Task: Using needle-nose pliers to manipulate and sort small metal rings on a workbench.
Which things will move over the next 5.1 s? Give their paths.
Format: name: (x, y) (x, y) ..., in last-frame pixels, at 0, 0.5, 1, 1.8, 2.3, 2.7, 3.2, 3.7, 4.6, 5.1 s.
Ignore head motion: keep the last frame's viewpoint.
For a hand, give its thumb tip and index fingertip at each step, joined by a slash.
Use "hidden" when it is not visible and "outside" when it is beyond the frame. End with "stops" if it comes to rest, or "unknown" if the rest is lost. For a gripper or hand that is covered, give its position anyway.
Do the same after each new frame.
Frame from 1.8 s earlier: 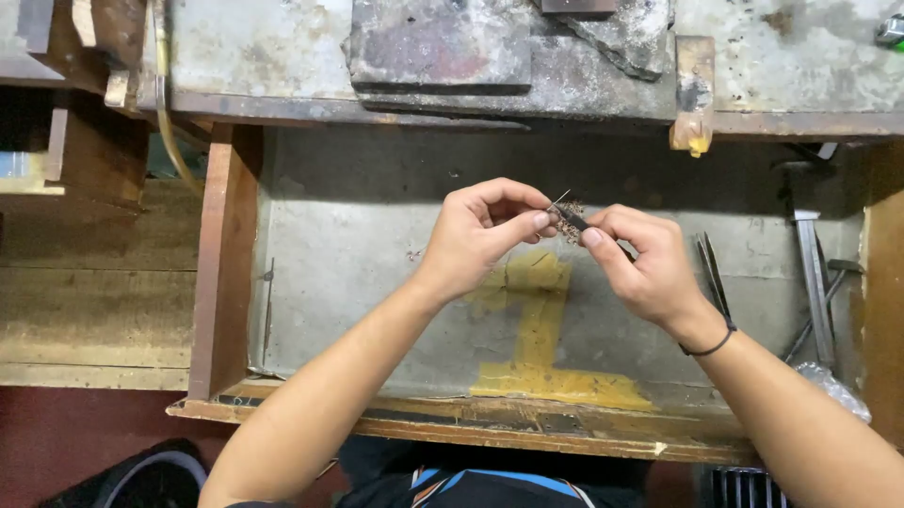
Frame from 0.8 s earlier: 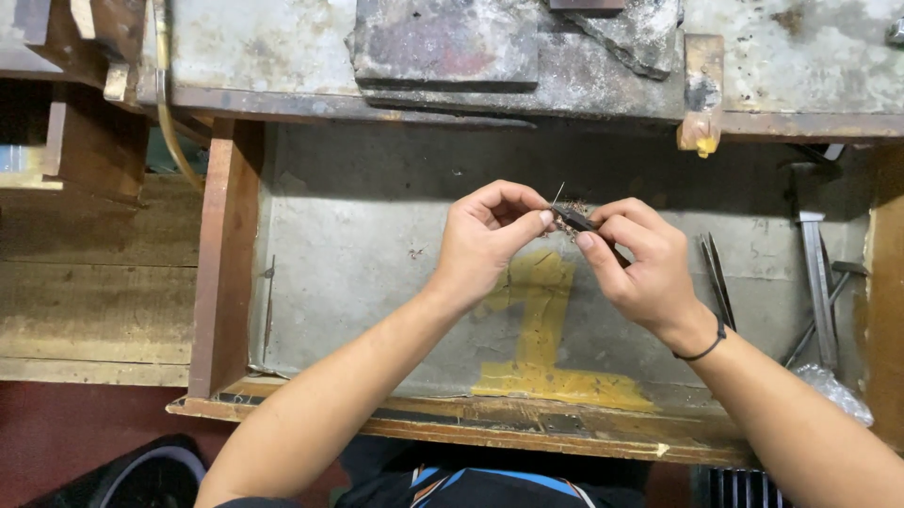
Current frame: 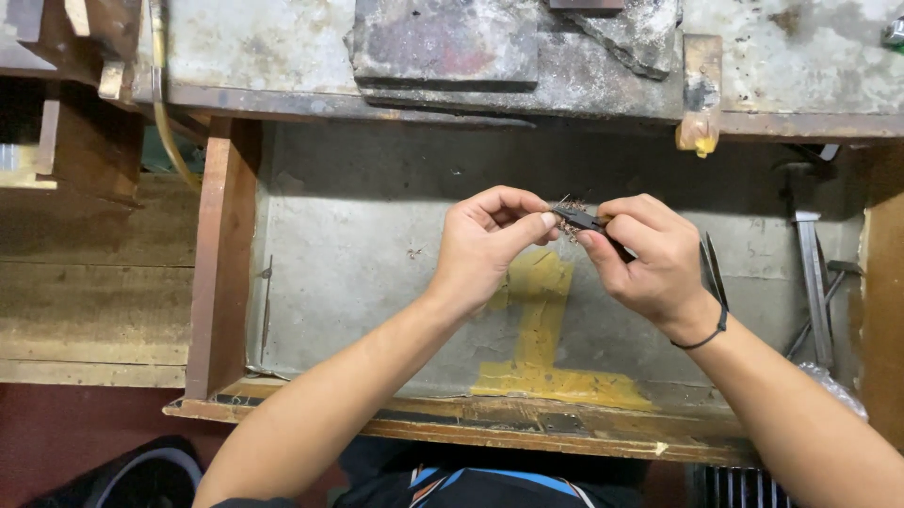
black needle-nose pliers: (585, 222) (594, 210) (594, 209) (594, 212) (594, 213) (594, 216) (598, 213) (634, 193) (618, 210) (615, 217)
short thin metal wire piece: (557, 205) (556, 207) (555, 206) (563, 202) (564, 204) (564, 205) (568, 205) (568, 215) (568, 232) (570, 235)
left hand: (555, 219)/(551, 206) (546, 220)/(547, 207) (543, 217)/(544, 206) (559, 216)/(562, 190) (558, 217)/(562, 191) (559, 219)/(564, 193) (568, 226)/(569, 197) (558, 238)/(569, 170) (563, 232)/(570, 209) (562, 232)/(572, 215)
right hand: (581, 225)/(605, 249) (599, 214)/(617, 247) (598, 216)/(611, 241) (597, 219)/(613, 246) (596, 221)/(612, 244) (597, 223)/(614, 247) (598, 218)/(617, 239) (595, 219)/(605, 233) (574, 240)/(574, 236) (568, 244)/(569, 239)

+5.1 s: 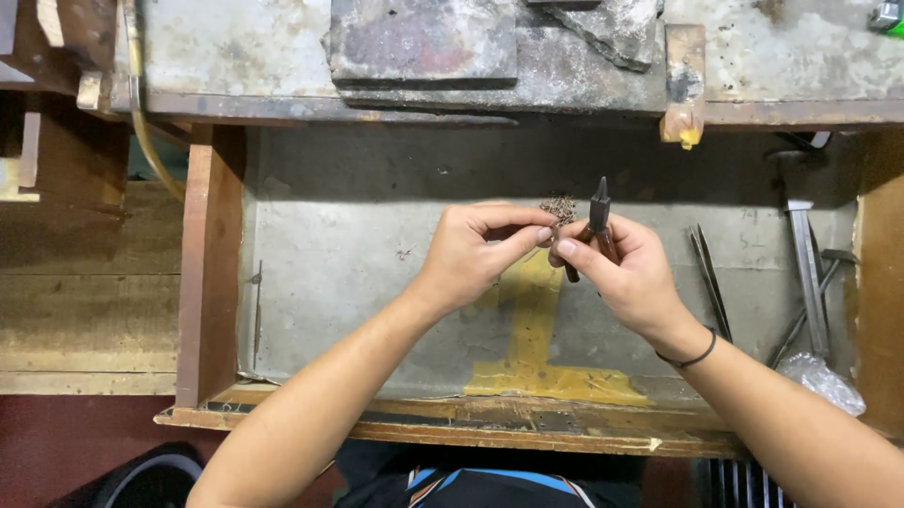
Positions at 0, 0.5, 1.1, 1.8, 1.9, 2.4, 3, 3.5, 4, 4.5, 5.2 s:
black needle-nose pliers: (599, 213) (603, 210) (571, 223) (568, 226) (568, 224) (580, 225) (568, 245) (566, 233) stops
short thin metal wire piece: (554, 233) (556, 227) (551, 213) (551, 214) (549, 213) (556, 214) (555, 219) (548, 212) (552, 217) (552, 218) (545, 215)
left hand: (545, 230)/(554, 213) (549, 225)/(555, 206) (544, 219)/(544, 199) (544, 220)/(545, 200) (544, 220)/(545, 200) (548, 228)/(547, 209) (545, 221)/(549, 201) (537, 222)/(538, 201) (543, 230)/(542, 210) (543, 228)/(544, 212) (536, 224)/(539, 207)
right hand: (553, 241)/(554, 237) (560, 238)/(561, 232) (574, 230)/(592, 265) (571, 230)/(585, 271) (571, 229)/(591, 272) (582, 233)/(601, 262) (587, 245)/(533, 282) (582, 240)/(580, 287) (580, 239)/(586, 276) (580, 237)/(584, 282) (572, 240)/(594, 270)

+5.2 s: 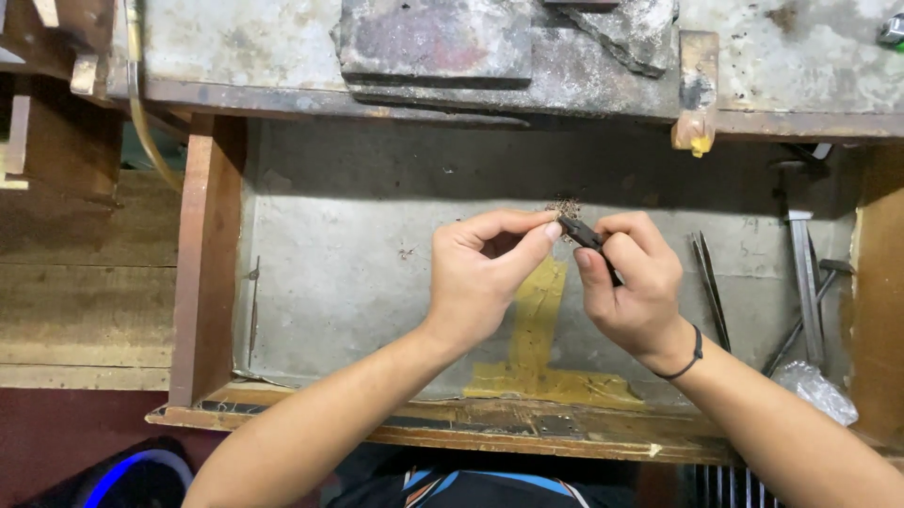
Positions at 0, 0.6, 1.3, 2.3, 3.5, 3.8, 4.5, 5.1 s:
black needle-nose pliers: (583, 234) (581, 242) (599, 268) (597, 317) (579, 229) (578, 227) (570, 225) (597, 213)
short thin metal wire piece: (559, 219) (568, 225) (582, 251) (578, 307) (555, 211) (557, 209) (554, 208) (459, 231)
left hand: (552, 228)/(555, 211) (561, 234)/(568, 214) (577, 253)/(585, 233) (575, 314)/(591, 295) (549, 216)/(553, 201) (553, 220)/(558, 209) (549, 218)/(554, 206) (444, 221)/(451, 217)
right hand: (586, 245)/(605, 276) (598, 250)/(604, 293) (615, 273)/(625, 308) (609, 309)/(616, 353) (597, 244)/(600, 274) (590, 243)/(591, 274) (581, 234)/(593, 277) (610, 224)/(630, 246)

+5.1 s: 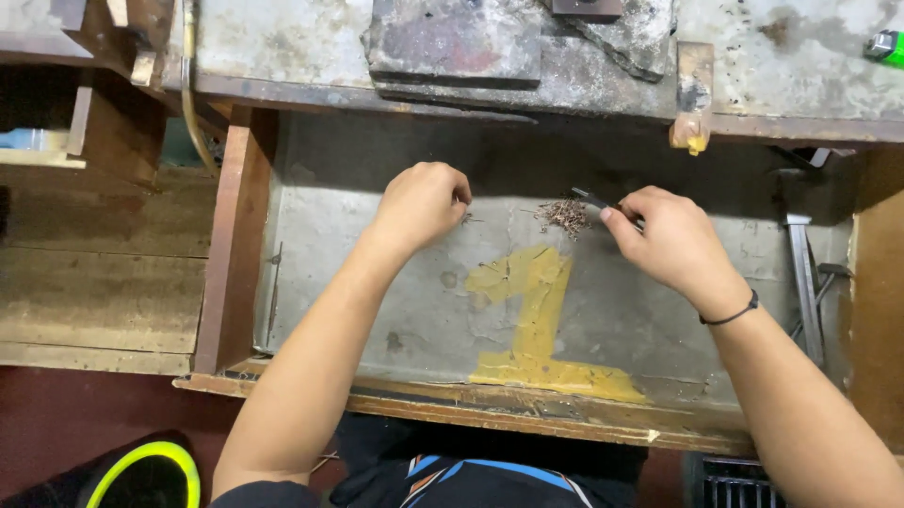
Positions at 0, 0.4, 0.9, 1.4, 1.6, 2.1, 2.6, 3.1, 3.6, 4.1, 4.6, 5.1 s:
black needle-nose pliers: (599, 203) (600, 176) (579, 211) (572, 217) (582, 203) (605, 198) (631, 163) (611, 181) (608, 181) (605, 189) stops
short thin metal wire piece: (508, 267) (506, 259) (515, 245) (524, 230) (544, 217) (572, 199) (588, 206) (578, 167) (579, 169) (578, 173) stops
left hand: (456, 207)/(463, 204) (493, 259)/(494, 254) (490, 250)/(488, 249) (509, 232)/(513, 229) (530, 210)/(533, 197) (558, 192)/(565, 186) (569, 217)/(579, 202) (561, 186)/(561, 171) (562, 185)/(562, 172) (564, 187)/(563, 175) (572, 188)/(574, 167) (573, 189)/(576, 166)
right hand: (611, 214)/(630, 235) (609, 185)/(626, 205) (586, 217)/(601, 233) (582, 224)/(600, 242) (565, 229)/(584, 233) (578, 208)/(591, 223) (598, 198)/(635, 227) (621, 189)/(625, 221) (618, 193)/(621, 222) (614, 193)/(625, 232) (609, 197)/(619, 227) (610, 202)/(617, 227)

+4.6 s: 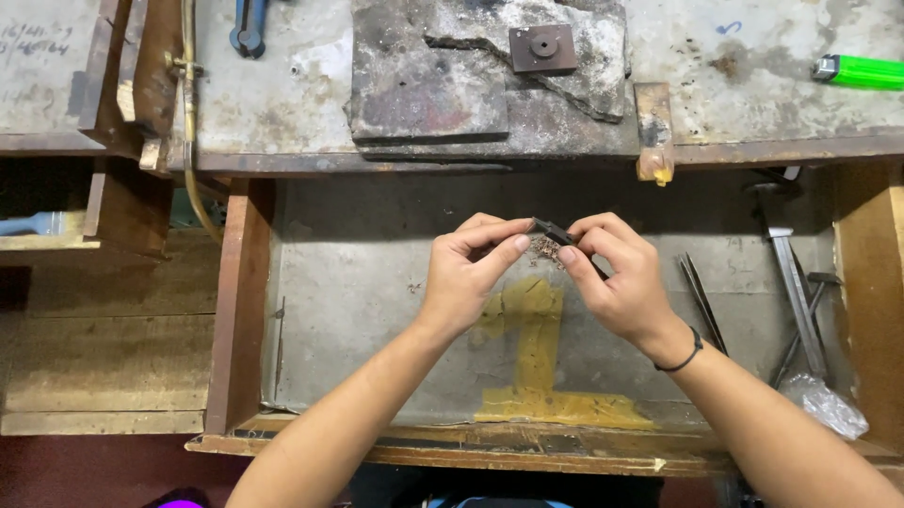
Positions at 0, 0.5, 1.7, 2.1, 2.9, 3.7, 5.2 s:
black needle-nose pliers: (557, 233) (560, 237) (595, 225) (590, 229) (591, 229) (570, 250) (556, 254)
short thin metal wire piece: (533, 229) (535, 232) hidden (549, 259) (552, 258) (543, 246) (537, 239)
left hand: (528, 239)/(529, 219) (528, 240)/(529, 218) (543, 259)/(537, 209) (543, 264)/(551, 221) (553, 264)/(555, 247) (539, 248)/(542, 240) (527, 238)/(531, 228)
right hand: (566, 242)/(580, 269) (567, 247)/(579, 268) (574, 248)/(588, 260) (553, 250)/(557, 247) (548, 257)/(547, 252) (572, 257)/(576, 294) (565, 262)/(583, 306)

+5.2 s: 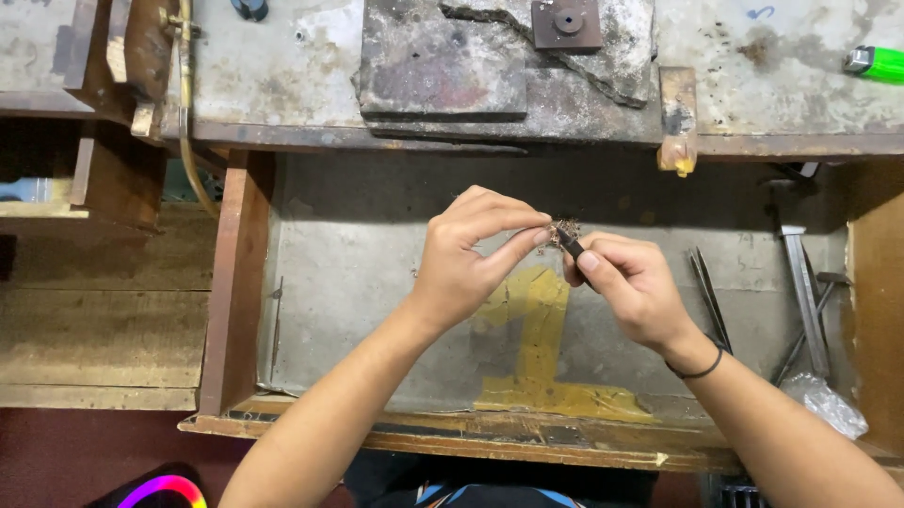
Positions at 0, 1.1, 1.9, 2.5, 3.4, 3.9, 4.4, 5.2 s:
left hand: (545, 226)/(550, 216) (548, 235)/(553, 233) (548, 236)/(558, 228) (556, 242)/(562, 232) (551, 239)/(555, 231) (543, 227)/(549, 225) (542, 227)/(551, 224) (549, 238)/(559, 232)
right hand: (580, 253)/(596, 298) (575, 259)/(579, 310) (576, 261)/(590, 296) (580, 259)/(593, 296) (577, 258)/(581, 294) (573, 261)/(573, 305) (585, 256)/(590, 306) (586, 264)/(556, 299)

